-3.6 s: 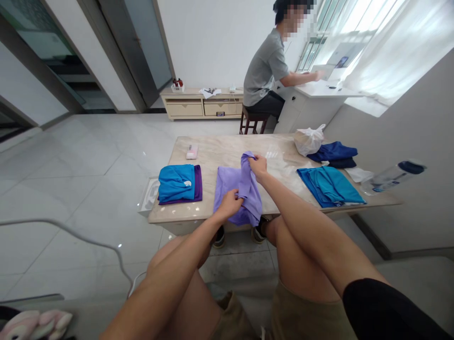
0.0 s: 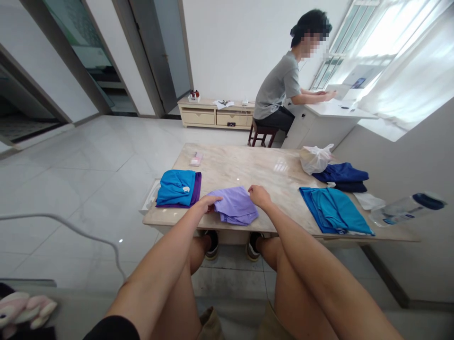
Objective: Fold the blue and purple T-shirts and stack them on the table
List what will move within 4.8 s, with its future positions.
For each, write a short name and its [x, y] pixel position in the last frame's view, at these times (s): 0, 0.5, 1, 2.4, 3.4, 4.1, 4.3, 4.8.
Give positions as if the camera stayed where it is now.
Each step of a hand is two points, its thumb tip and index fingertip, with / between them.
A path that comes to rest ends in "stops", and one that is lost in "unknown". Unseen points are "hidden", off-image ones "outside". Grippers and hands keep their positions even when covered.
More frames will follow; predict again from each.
light purple T-shirt: [235, 205] [230, 198] hidden [182, 182] stops
turquoise T-shirt with green logo: [338, 210] [338, 210] [338, 210] [328, 196] [238, 202] [247, 188] [251, 185] [245, 189]
left hand: [226, 200]/[219, 199] [227, 185]/[224, 184] unknown
right hand: [251, 194]/[247, 194] [248, 178]/[245, 179] [246, 183]/[244, 185] [343, 194]/[340, 193] [255, 201]/[258, 183] [263, 173]/[255, 162] [272, 170]/[266, 158] [261, 182]/[256, 186]

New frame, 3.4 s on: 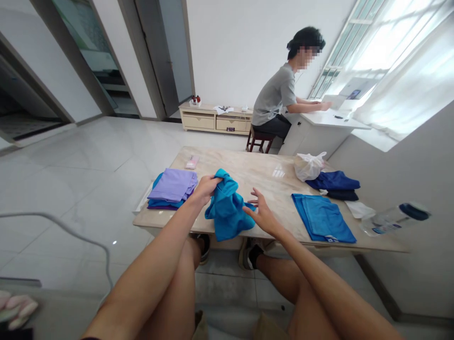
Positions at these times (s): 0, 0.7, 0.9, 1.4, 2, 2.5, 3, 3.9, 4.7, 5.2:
turquoise T-shirt with green logo: [228, 207] [238, 193] [242, 190] [235, 194] [241, 194] [237, 199] [232, 201] stops
left hand: [227, 178]/[226, 179] [232, 179]/[228, 182] [223, 168]/[223, 169] [216, 166]/[216, 172] [221, 174]/[218, 180] [227, 175]/[220, 182] [220, 170]/[219, 178] [225, 175]/[224, 180] [226, 189]/[223, 191] [213, 178]/[213, 181]
right hand: [244, 206]/[249, 189] [253, 179]/[246, 168] [262, 176]/[257, 164] [251, 188]/[246, 191] [267, 175]/[263, 176] [263, 172]/[263, 180] [252, 181]/[248, 178] [245, 190]/[249, 193] [251, 192]/[252, 185] [252, 192]/[245, 184]

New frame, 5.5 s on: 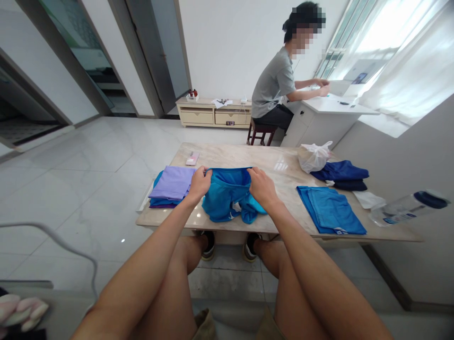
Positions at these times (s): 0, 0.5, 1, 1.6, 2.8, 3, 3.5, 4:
turquoise T-shirt with green logo: [231, 196] [230, 195] [238, 200] [243, 231] [239, 222] [242, 221] [247, 217] [250, 214]
right hand: [255, 181]/[246, 173] [255, 175]/[249, 163] [272, 174]/[267, 179] [316, 216]/[302, 208] [323, 178]/[328, 197] [325, 181]/[332, 200] [321, 184]/[321, 197] [319, 188]/[316, 194]

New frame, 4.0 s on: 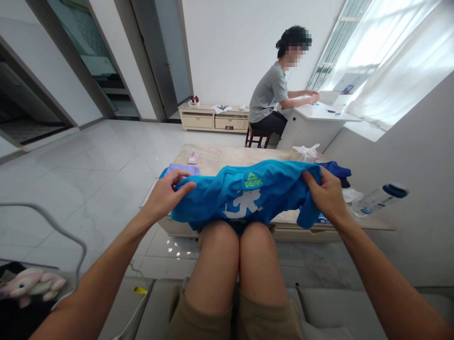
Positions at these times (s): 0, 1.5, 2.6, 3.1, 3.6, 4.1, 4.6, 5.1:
turquoise T-shirt with green logo: [243, 194] [241, 205] [234, 204] [233, 206] [280, 215] [250, 226] [245, 228] [236, 227]
left hand: [200, 185]/[195, 187] [200, 185]/[197, 190] [226, 184]/[227, 187] [222, 182]/[222, 178] [241, 200]/[237, 209] [221, 195]/[216, 197] [203, 204]/[206, 201] [179, 191]/[189, 185]
right hand: [296, 174]/[296, 180] [294, 191]/[295, 202] [256, 184]/[253, 196] [246, 163]/[250, 175] unknown

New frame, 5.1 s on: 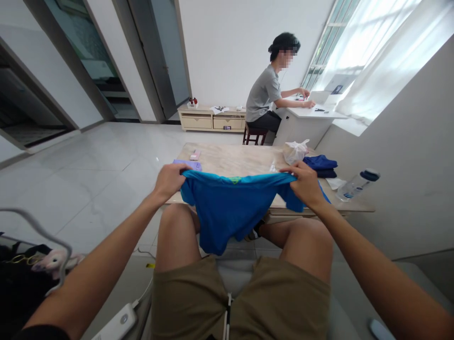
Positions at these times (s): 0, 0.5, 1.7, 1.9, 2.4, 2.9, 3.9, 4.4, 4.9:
turquoise T-shirt with green logo: [234, 206] [240, 195] [235, 228] [237, 232] [239, 230] [244, 204] [250, 216] [247, 200] [243, 189]
left hand: [187, 178]/[194, 173] [170, 180]/[180, 175] [170, 231]/[167, 238] [181, 242]/[181, 235] [193, 233]/[196, 234] [187, 201]/[184, 205] [189, 232]/[182, 208] [161, 176]/[160, 179] [189, 173]/[184, 180]
right hand: [291, 180]/[279, 174] [310, 183]/[297, 171] [306, 233]/[307, 240] [298, 239]/[294, 233] [293, 236]/[279, 231] [294, 192]/[287, 191] [329, 199]/[318, 199] [340, 178]/[328, 178] [310, 170]/[306, 173]

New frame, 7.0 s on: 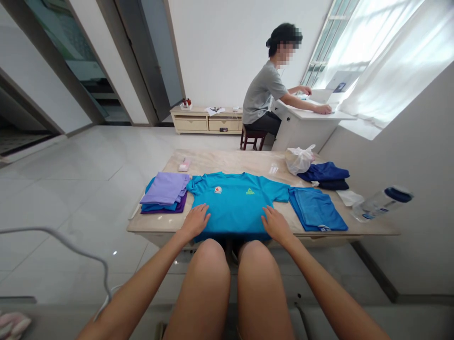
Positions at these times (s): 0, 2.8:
right hand: [262, 216]/[263, 208] [289, 182]/[293, 185]

